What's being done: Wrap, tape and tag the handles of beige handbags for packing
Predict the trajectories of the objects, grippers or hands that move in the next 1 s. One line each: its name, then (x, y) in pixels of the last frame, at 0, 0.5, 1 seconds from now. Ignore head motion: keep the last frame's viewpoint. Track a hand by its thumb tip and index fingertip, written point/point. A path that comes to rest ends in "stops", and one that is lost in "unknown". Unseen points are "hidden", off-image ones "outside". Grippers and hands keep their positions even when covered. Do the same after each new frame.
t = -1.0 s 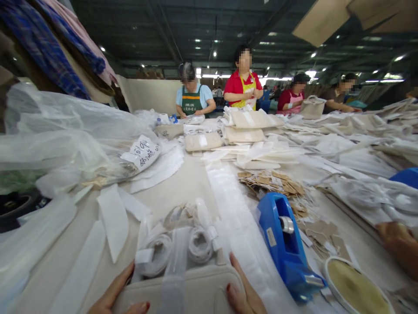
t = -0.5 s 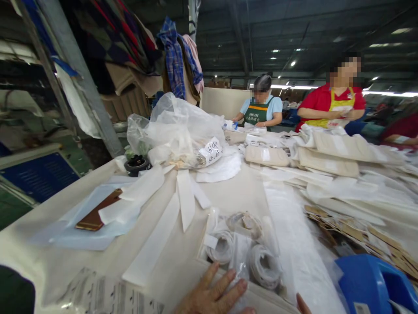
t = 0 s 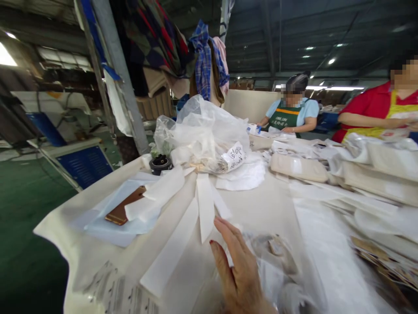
beige handbag with wrapped handles: (268, 292) (250, 272) (254, 284)
white foam strip: (173, 246) (173, 246) (180, 222)
left hand: (249, 286)/(260, 272) (199, 237)/(207, 232) (213, 197)/(202, 189)
right hand: (218, 249)/(216, 225) (205, 256)/(204, 260) (198, 262)/(207, 277)

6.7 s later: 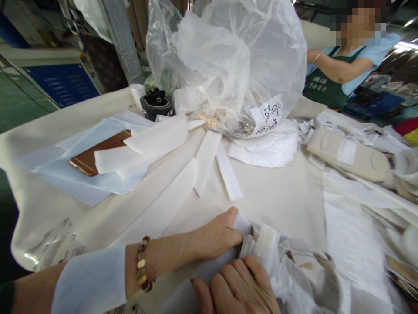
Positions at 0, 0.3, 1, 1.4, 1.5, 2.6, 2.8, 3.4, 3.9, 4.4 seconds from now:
beige handbag with wrapped handles: hidden (265, 298) (233, 308) (235, 306) (233, 307) (234, 309) outside outside outside outside
white foam strip: (209, 263) (212, 266) (193, 285) (197, 282) (197, 282) (209, 270) (205, 275) (210, 266) (234, 237) (244, 270)
left hand: (247, 237)/(240, 227) (254, 226)/(242, 225) (255, 209)/(253, 220) (259, 217)/(261, 227) (260, 215)/(260, 225) outside outside (198, 310)/(181, 311) outside/(198, 306) (223, 309)/(212, 279)

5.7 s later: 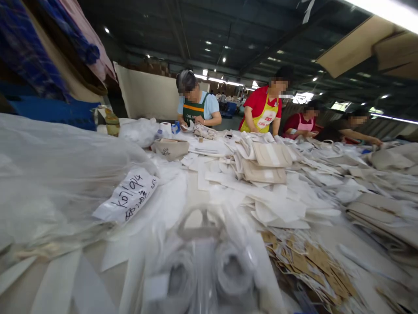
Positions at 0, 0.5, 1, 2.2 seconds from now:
beige handbag with wrapped handles: hidden (210, 161) (209, 171) (210, 170)

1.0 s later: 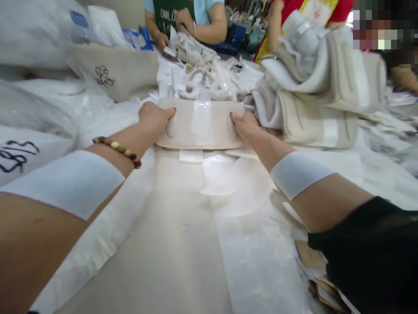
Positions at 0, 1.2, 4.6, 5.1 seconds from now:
left hand: (177, 101)/(160, 110) (330, 240)/(309, 196) unknown
right hand: (229, 113)/(231, 114) (373, 244)/(360, 213) unknown

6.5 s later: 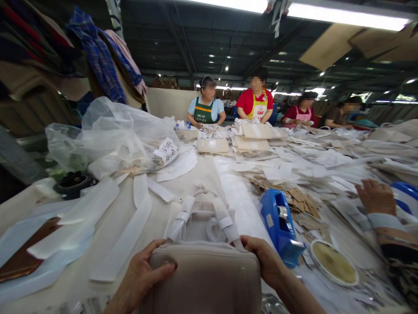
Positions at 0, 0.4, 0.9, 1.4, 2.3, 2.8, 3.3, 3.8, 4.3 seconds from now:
beige handbag with wrapped handles: (202, 270) (204, 268) (206, 267) (206, 265) (203, 267) (202, 267) (206, 270) (205, 266) (200, 262)
left hand: (171, 263)/(169, 246) (173, 261)/(167, 245) (168, 265)/(165, 240) (172, 262)/(167, 249) (186, 225)/(180, 222) (187, 221)/(186, 219) (202, 231)/(202, 236) (203, 237)/(205, 241) (200, 235)/(204, 236)
right hand: (243, 254)/(231, 251) (238, 253)/(230, 249) (243, 250)/(241, 259) (246, 243)/(239, 247) (230, 243)/(232, 254) (229, 241)/(228, 250) (229, 241)/(232, 249) (216, 224)/(225, 227) (218, 240)/(214, 232)

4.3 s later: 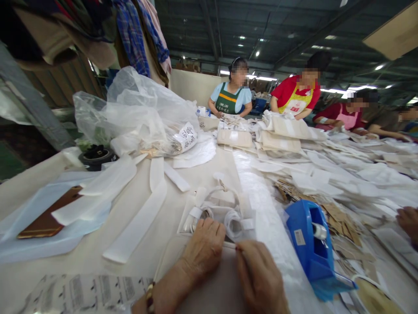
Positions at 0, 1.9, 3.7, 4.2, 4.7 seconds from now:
beige handbag with wrapped handles: (216, 270) (225, 253) (220, 243) (221, 238) (220, 228)
left hand: (217, 238)/(221, 239) (229, 202)/(229, 207) (231, 206)/(230, 208) (229, 200)/(230, 204) (231, 199)/(231, 201)
right hand: (241, 251)/(236, 241) (287, 258)/(280, 257) outside/(401, 252) (259, 196)/(252, 192) (221, 191)/(225, 196)

